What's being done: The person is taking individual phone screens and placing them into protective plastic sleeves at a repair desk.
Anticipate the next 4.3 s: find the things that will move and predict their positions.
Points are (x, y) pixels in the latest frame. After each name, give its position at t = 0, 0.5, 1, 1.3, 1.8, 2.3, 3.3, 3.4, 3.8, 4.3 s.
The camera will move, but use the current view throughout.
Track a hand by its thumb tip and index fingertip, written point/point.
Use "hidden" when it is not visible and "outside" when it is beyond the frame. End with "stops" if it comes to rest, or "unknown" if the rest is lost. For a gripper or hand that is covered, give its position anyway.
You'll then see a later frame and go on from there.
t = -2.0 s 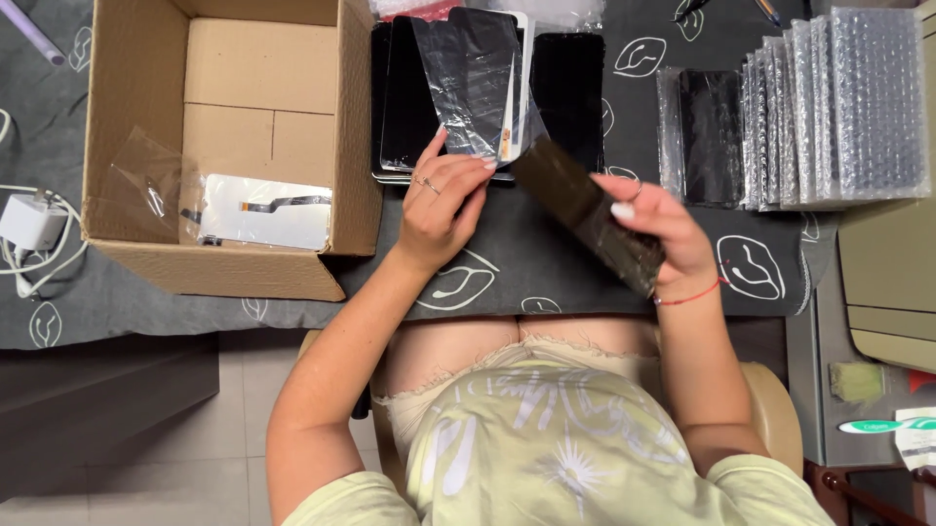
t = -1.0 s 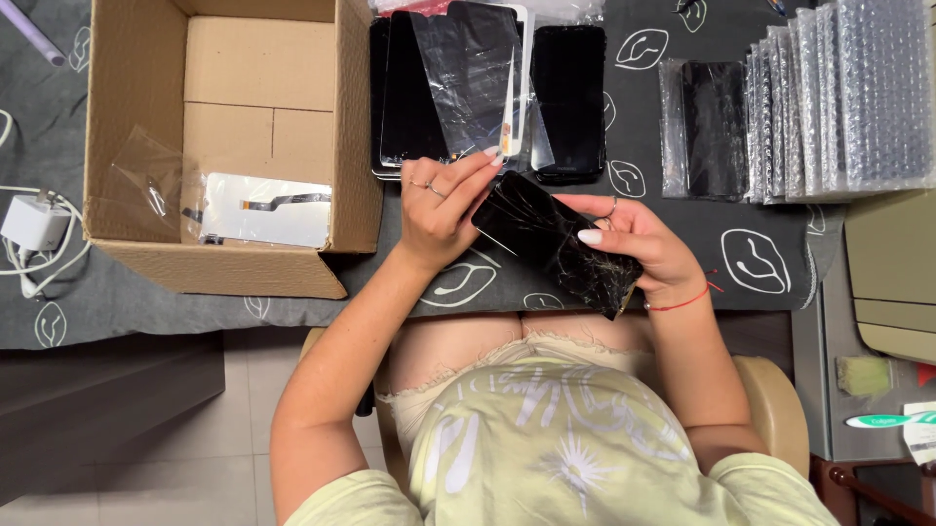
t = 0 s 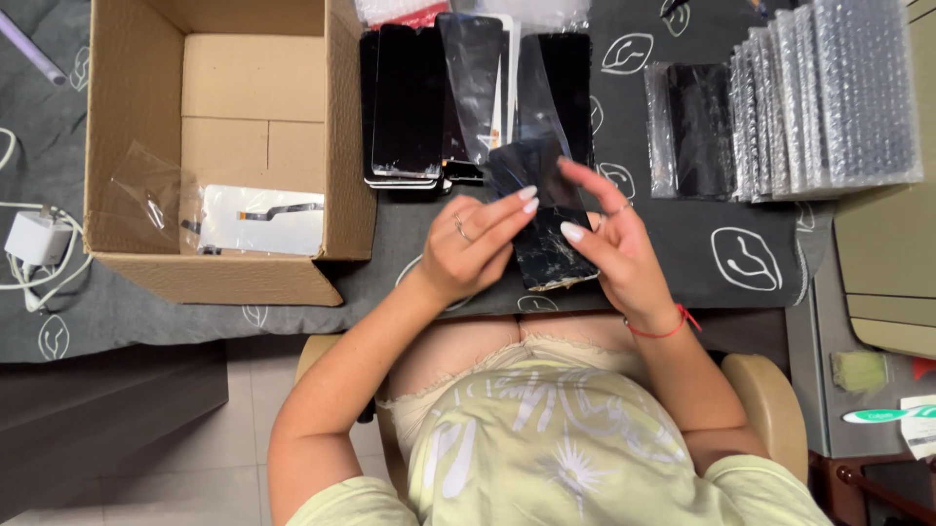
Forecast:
cracked phone screen with copper back: (543, 215) (572, 238) (570, 286) (570, 284) (565, 280) (561, 272) (556, 279) (558, 280) (556, 272) (536, 267)
clear plastic sleeve: (505, 105) (533, 161) (534, 237) (534, 242) (546, 255) (552, 250) (562, 276) (563, 280) (559, 260) (528, 260)
left hand: (508, 228)/(533, 212) (537, 259)/(571, 247) (539, 281)/(576, 273) (535, 282)/(570, 275) (554, 290)/(530, 209) (503, 261)/(516, 250) (503, 255)/(513, 248) (502, 256)/(511, 250) (503, 246)/(508, 240) (500, 236)/(500, 214)
right hand: (574, 228)/(569, 169) (647, 341)/(602, 208) (590, 290)/(599, 237) (598, 266)/(604, 257) (615, 260)/(623, 258) (596, 249)/(602, 245) (616, 242)/(618, 240) (615, 244)/(625, 238) (612, 236)/(614, 231) (576, 236)/(578, 227)

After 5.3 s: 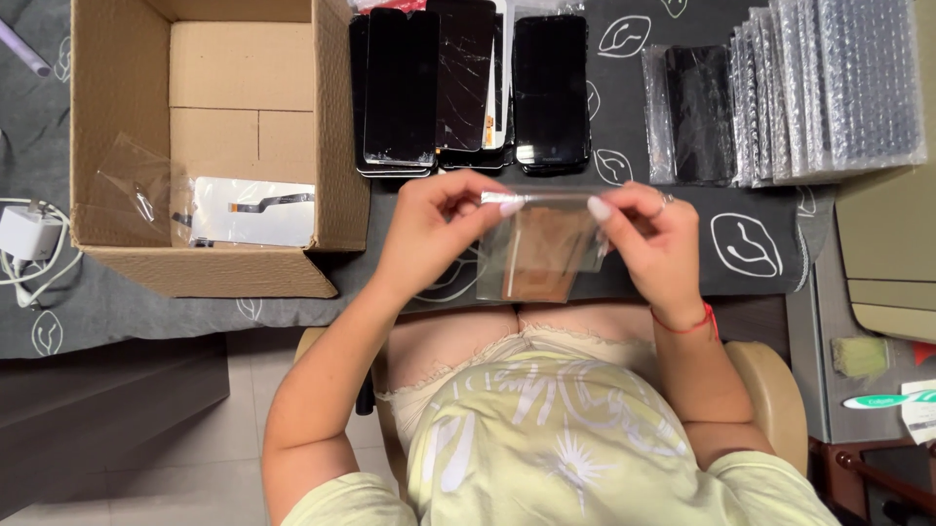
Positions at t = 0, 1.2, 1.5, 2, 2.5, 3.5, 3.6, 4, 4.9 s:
cracked phone screen with copper back: (548, 253) (544, 253) (544, 249) (545, 249) (546, 249) (560, 248) (565, 247) (683, 201) (719, 132)
clear plastic sleeve: (540, 245) (536, 246) (534, 249) (535, 249) (536, 248) (550, 249) (556, 248) (695, 188) (725, 130)
left hand: (508, 209)/(510, 196) (496, 195)/(503, 185) (484, 188)/(494, 182) (481, 198)/(486, 199) (495, 235)/(525, 224) (493, 196)/(508, 205) (490, 190)/(509, 198) (488, 186)/(508, 193) (493, 185)/(516, 189)
right hand: (595, 205)/(591, 214) (574, 189)/(574, 177) (579, 207)/(572, 196) (591, 218)/(569, 209) (574, 245)/(559, 214) (557, 290)/(537, 258) (574, 283)/(549, 255) (709, 219)/(721, 198) (717, 174)/(714, 160)

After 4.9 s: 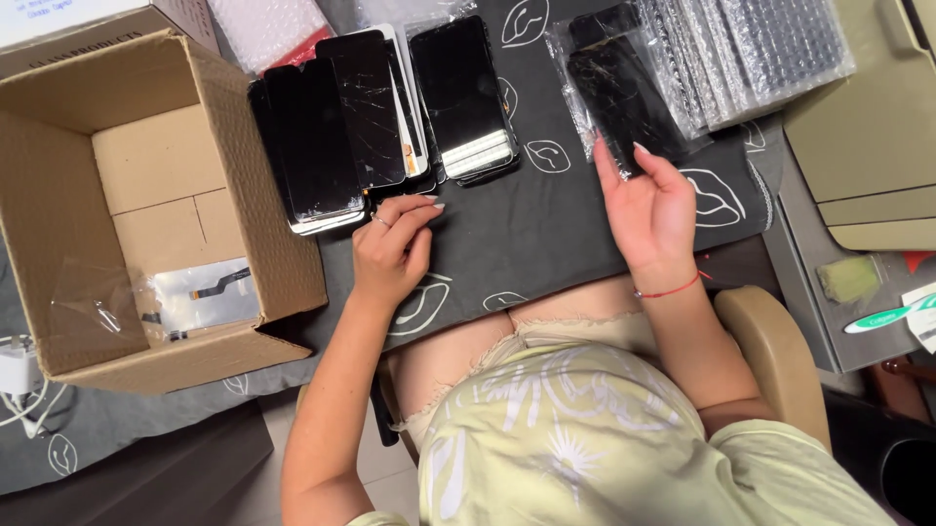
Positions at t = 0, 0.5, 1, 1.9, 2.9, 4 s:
cracked phone screen with copper back: (623, 105) (595, 87) stops
clear plastic sleeve: (627, 102) (599, 87) stops
right hand: (637, 144)/(632, 130) (619, 192)/(617, 188) (621, 184)/(610, 168) (611, 189)/(600, 153) (474, 85)/(439, 66) (415, 28)/(455, 23)

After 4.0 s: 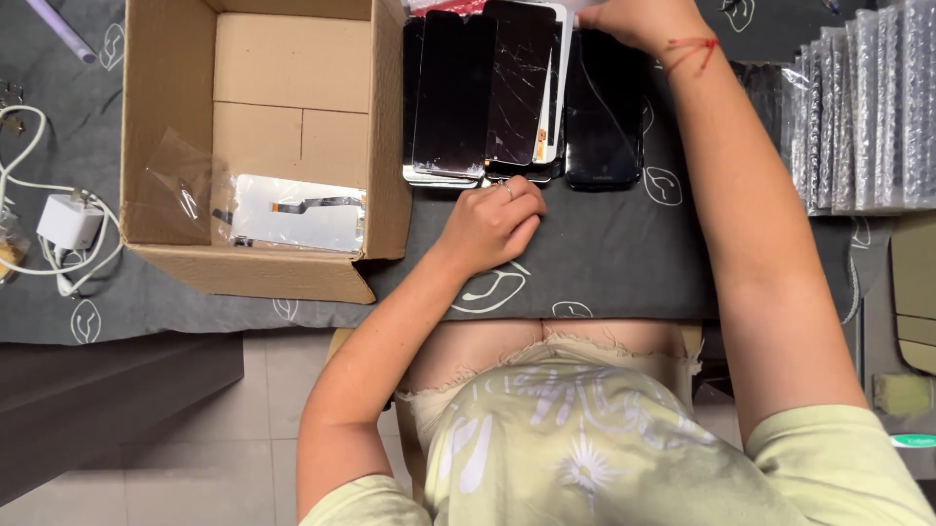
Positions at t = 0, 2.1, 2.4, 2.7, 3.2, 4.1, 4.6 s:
clear plastic sleeve: hidden (586, 7) (547, 73) (539, 81) (529, 84) (491, 87) (488, 85)
left hand: (529, 208)/(536, 214) (530, 208)/(536, 215) (520, 191)/(531, 170) (546, 198)/(543, 172) (526, 186)/(526, 176) (503, 183)/(517, 182) (508, 179)/(525, 152)
right hand: (569, 21)/(607, 29) outside (555, 137)/(560, 138) (536, 157)/(540, 163) (531, 164)/(537, 160) (547, 143)/(562, 124) (556, 147)/(573, 102)

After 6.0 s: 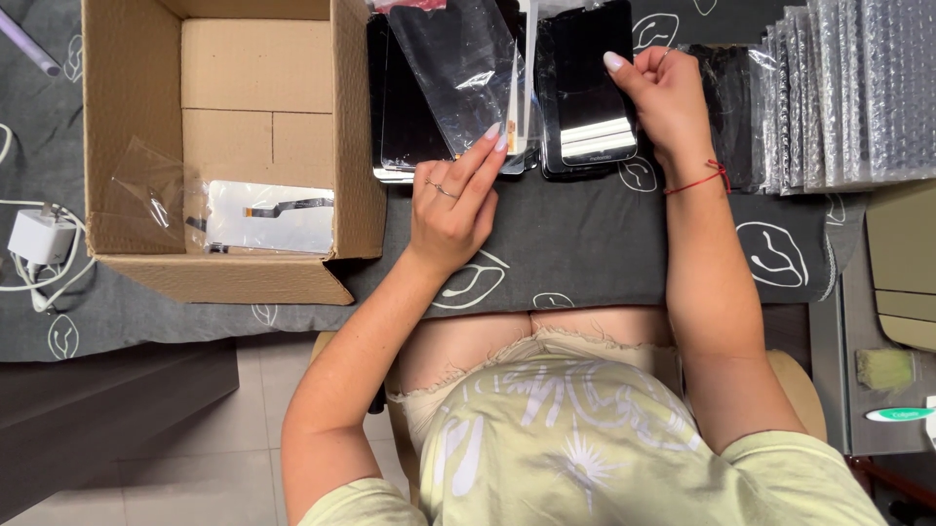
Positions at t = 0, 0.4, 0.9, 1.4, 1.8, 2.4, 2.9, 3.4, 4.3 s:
black phone screen: (592, 82) (595, 77) (626, 69) (611, 67) (607, 53) (608, 30) (659, 23) (597, 136) (556, 218)
right hand: (608, 57)/(635, 87) (623, 43)/(635, 85) (649, 34)/(636, 35) (648, 34)/(660, 10) (649, 42)/(669, 39) (668, 35)/(658, 29) (683, 41)/(665, 23) (625, 203)/(621, 156) (585, 270)/(573, 236)

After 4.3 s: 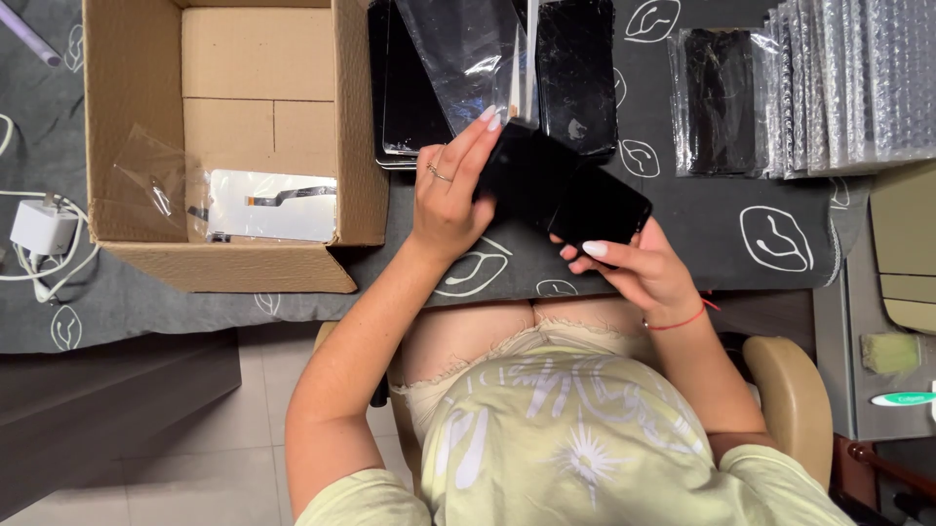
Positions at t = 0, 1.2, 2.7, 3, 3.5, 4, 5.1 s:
clear plastic sleeve: (468, 61) (475, 73) (595, 212) (593, 217) (596, 244) (605, 252) (602, 261)
black phone screen: (563, 190) (568, 189) (619, 224) (611, 230) (605, 244) (598, 237) (594, 271)
left hand: (477, 161)/(500, 123) (512, 180)/(545, 151) (591, 274)/(639, 240) (583, 279)/(632, 246) (577, 306)/(614, 277) (569, 258)/(564, 253) (550, 250)/(551, 248)
right hand: (590, 252)/(578, 218) (587, 260)/(564, 227) (606, 287)/(618, 256) (649, 258)/(643, 257) (644, 279)/(662, 287) (636, 269)/(715, 238) (637, 249)/(639, 246)

